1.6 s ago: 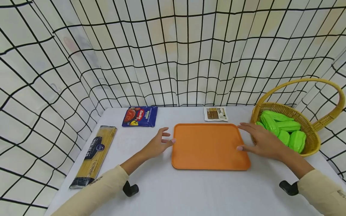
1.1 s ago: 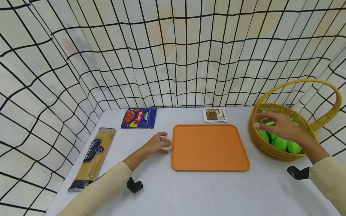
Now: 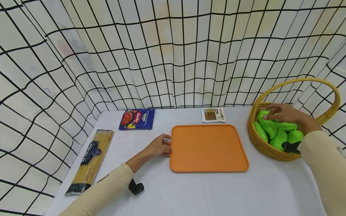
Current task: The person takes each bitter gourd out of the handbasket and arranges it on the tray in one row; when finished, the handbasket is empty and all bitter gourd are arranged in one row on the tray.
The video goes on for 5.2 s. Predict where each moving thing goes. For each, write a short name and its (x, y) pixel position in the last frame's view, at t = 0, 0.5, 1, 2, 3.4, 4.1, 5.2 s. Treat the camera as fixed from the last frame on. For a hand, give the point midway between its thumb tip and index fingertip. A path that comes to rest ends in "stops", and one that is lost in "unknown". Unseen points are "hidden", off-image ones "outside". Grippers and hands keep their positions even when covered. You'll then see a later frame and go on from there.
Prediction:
green bitter gourd: (268, 125) (267, 124) (267, 125) (268, 122) (268, 125) (262, 132) (228, 140)
right hand: (257, 113) (258, 117) (257, 118) (258, 114) (257, 117) (251, 124) (217, 131)

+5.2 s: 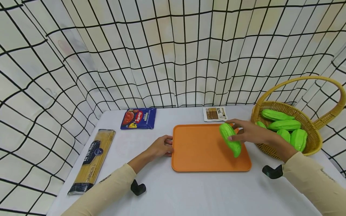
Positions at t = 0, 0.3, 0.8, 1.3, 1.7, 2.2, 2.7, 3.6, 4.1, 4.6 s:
green bitter gourd: (230, 139) (223, 136) (210, 135) (201, 135) (194, 134) (187, 135) (182, 135) (178, 135) stops
right hand: (219, 131) (213, 128) (201, 126) (193, 127) (186, 127) (180, 126) (175, 126) (174, 126) (176, 126) (184, 125)

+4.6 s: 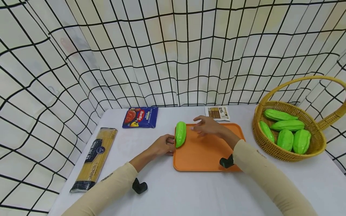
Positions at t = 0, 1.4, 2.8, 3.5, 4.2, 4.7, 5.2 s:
right hand: (185, 124) (245, 123) (256, 117) (253, 122) (253, 125) (253, 123) (254, 121)

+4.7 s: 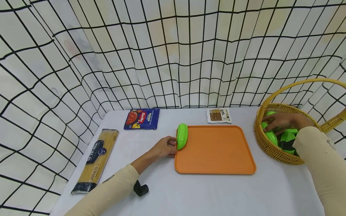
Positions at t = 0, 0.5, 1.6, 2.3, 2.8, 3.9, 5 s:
green bitter gourd: (270, 134) (271, 134) (276, 131) (277, 135) (275, 139) (255, 142) (231, 142)
right hand: (255, 126) (256, 124) (265, 120) (264, 123) (259, 126) (241, 131) (217, 132)

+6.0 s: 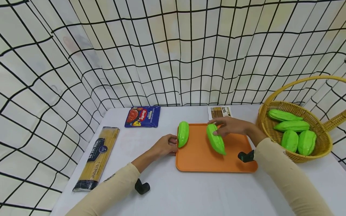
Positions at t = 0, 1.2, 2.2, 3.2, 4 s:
green bitter gourd: (216, 139) (204, 137) (195, 135) stops
right hand: (204, 128) (194, 127) (186, 124) (190, 122) (213, 118)

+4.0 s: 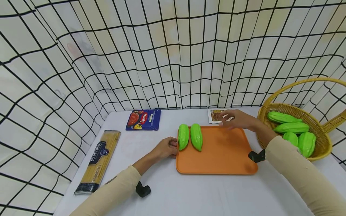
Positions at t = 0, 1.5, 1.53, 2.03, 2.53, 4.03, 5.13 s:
green bitter gourd: (292, 128) (292, 128) (292, 128) (292, 128) hidden (280, 128) (280, 124)
right hand: (212, 120) (264, 118) (264, 118) (274, 115) unknown

